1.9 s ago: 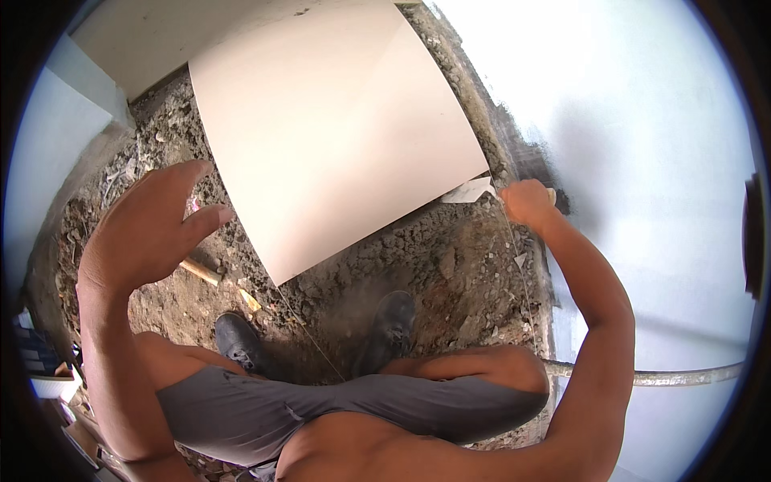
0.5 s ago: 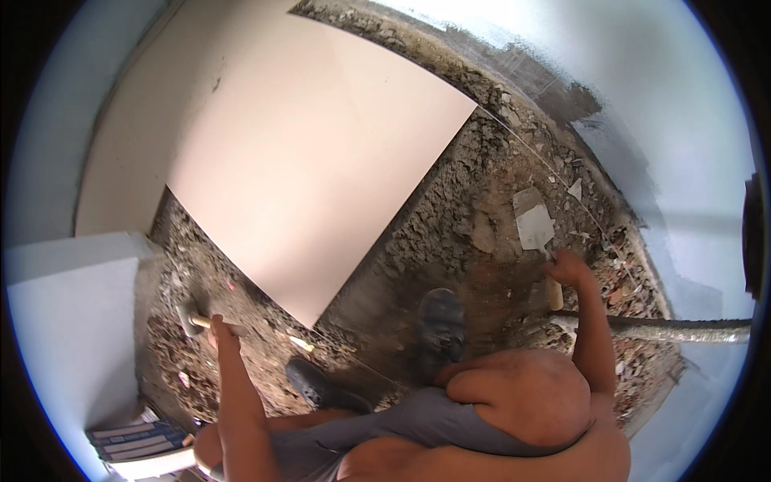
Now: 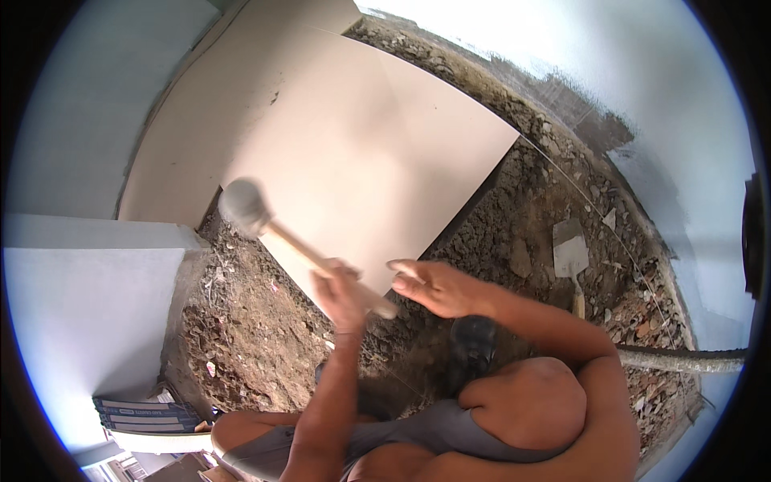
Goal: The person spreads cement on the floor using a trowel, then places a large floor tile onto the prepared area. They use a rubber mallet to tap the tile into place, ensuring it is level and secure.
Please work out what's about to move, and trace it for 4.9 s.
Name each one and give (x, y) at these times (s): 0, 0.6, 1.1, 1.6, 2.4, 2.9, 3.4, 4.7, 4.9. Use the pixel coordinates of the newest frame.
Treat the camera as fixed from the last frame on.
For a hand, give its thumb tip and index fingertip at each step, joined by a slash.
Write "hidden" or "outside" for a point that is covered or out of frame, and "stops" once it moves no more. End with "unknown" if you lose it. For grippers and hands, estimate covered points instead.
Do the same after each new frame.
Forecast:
rubber mallet with wooden handle: (283, 236) (458, 85) (496, 120) (466, 145) (426, 249) (390, 241) (413, 126) (492, 96) (453, 110)
left hand: (329, 262)/(331, 264) (398, 259)/(369, 200) (399, 259)/(370, 199) (405, 258)/(375, 197) (338, 278)/(318, 217) (338, 279)/(318, 217) (386, 251)/(343, 197) stops
right hand: (400, 278)/(394, 268) (490, 185)/(495, 161) (504, 186)/(513, 191) (495, 189)/(506, 198) (447, 268)/(460, 261) (438, 266)/(456, 262) (457, 177)/(473, 194) (502, 168)/(502, 183) (490, 161)/(497, 178)

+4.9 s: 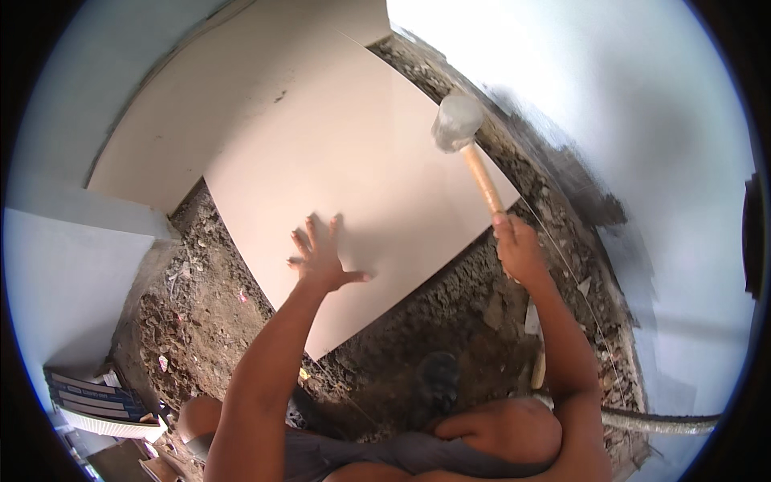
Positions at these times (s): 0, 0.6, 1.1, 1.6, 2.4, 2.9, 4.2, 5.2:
rubber mallet with wooden handle: (473, 163) (456, 123) (412, 126) (372, 238) (314, 98) (311, 161) (455, 77) (436, 189)
left hand: (371, 283)/(334, 218) (382, 279)/(344, 216) (356, 288)/(331, 222) (320, 301)/(287, 239) (364, 270)/(310, 229) (373, 269)/(316, 229) (377, 252)/(338, 189) (372, 253)/(327, 194)
right hand: (496, 222)/(497, 238) (466, 175)/(475, 188) (449, 182)/(456, 206) (426, 291)/(435, 293) (347, 188)/(355, 196) (341, 204)/(362, 208) (452, 156)/(451, 172) (464, 234)/(471, 246)

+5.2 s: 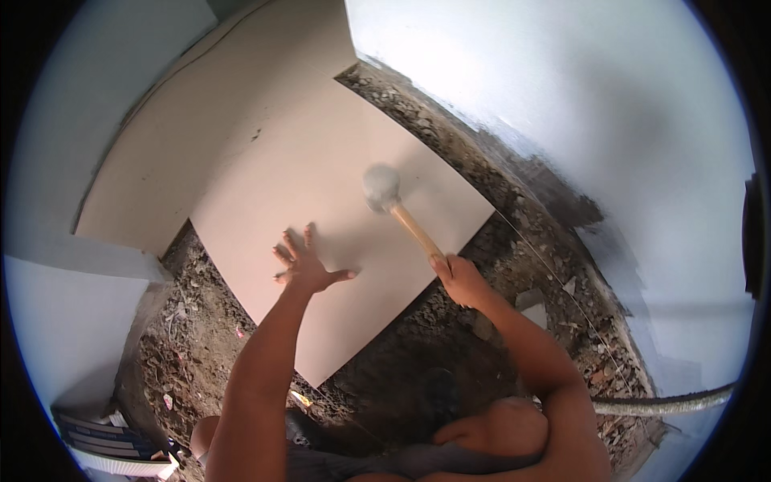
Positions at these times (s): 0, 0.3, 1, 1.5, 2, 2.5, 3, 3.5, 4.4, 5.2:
rubber mallet with wooden handle: (404, 216) (455, 212) (498, 175) (475, 172) (456, 258) (377, 291) (247, 158) (272, 225) (426, 249) (441, 195)
right hand: (435, 255)/(445, 265) (454, 267)/(457, 277) (508, 251)/(502, 268) (482, 257)/(478, 267) (442, 307)/(447, 305) (423, 317)/(433, 313) (289, 237)/(302, 242) (311, 258)/(330, 259) (417, 303)/(424, 297) (468, 263)/(471, 273)

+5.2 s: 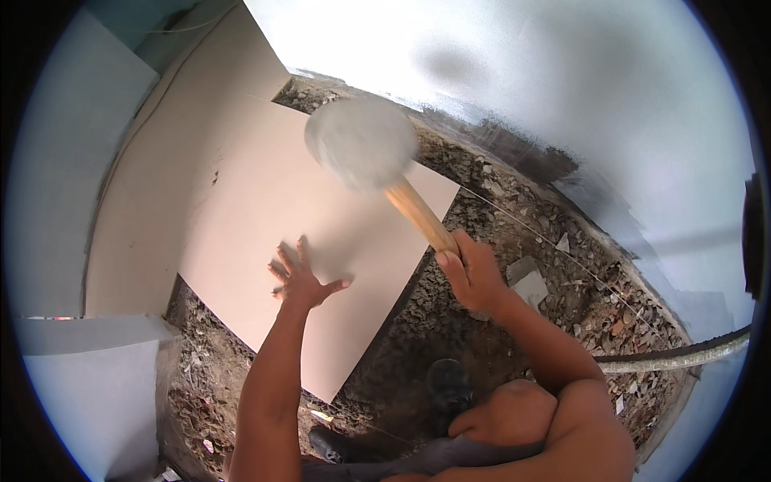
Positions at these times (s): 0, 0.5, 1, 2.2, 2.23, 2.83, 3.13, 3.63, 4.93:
rubber mallet with wooden handle: (396, 189) (407, 208) (352, 182) (334, 283) (335, 294) (254, 260) (255, 274) (244, 260) (386, 286)
right hand: (440, 252)/(450, 260) (438, 254)/(450, 261) (393, 217)/(411, 224) (379, 306)/(395, 299) (387, 308)/(404, 300) (320, 290)/(347, 291) (292, 285)/(317, 285) (282, 268)/(307, 267) (417, 325)/(430, 318)

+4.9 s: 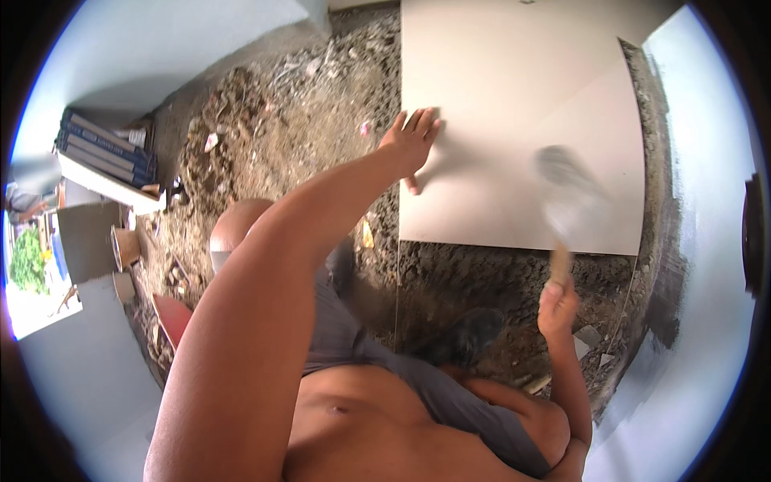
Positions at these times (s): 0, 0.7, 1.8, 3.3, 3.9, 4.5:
rubber mallet with wooden handle: (564, 235) (648, 178) (634, 197) (600, 161) (612, 256) (556, 197)
left hand: (411, 194)/(434, 121) (486, 199)/(492, 121) (492, 201)/(501, 123) (443, 191)/(459, 114) (454, 191)/(468, 116) unknown
right hand: (553, 286)/(548, 287) (620, 256)/(598, 267) (612, 245)/(598, 253) (591, 247)/(580, 257) (577, 284)/(563, 276) (563, 262)/(554, 273)

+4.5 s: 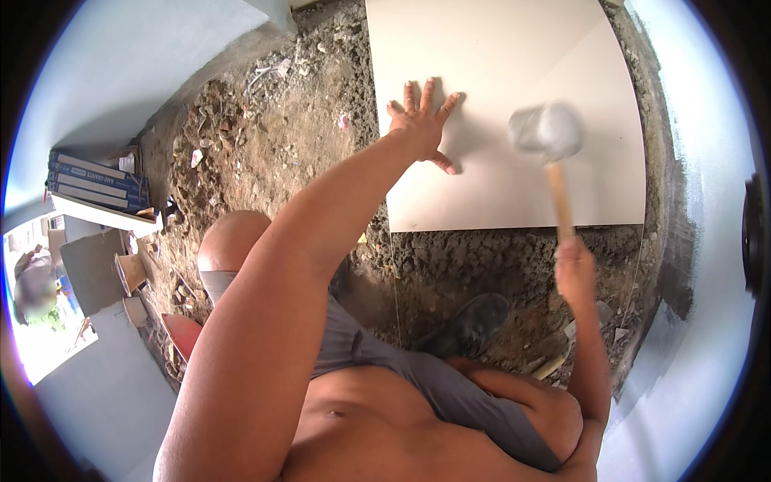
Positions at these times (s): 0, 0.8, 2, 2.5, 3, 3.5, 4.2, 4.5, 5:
rubber mallet with wooden handle: (555, 172) (625, 45) (589, 73) (663, 130) (663, 165) (621, 120) (654, 71) (608, 21) (604, 4)
right hand: (568, 241)/(559, 253) (634, 134)/(608, 146) (610, 141)/(602, 168) (645, 180)/(628, 193) (629, 184)/(617, 194) (613, 167)/(605, 185) (640, 120)/(622, 138) (611, 76)/(605, 104) (605, 52)/(596, 77)

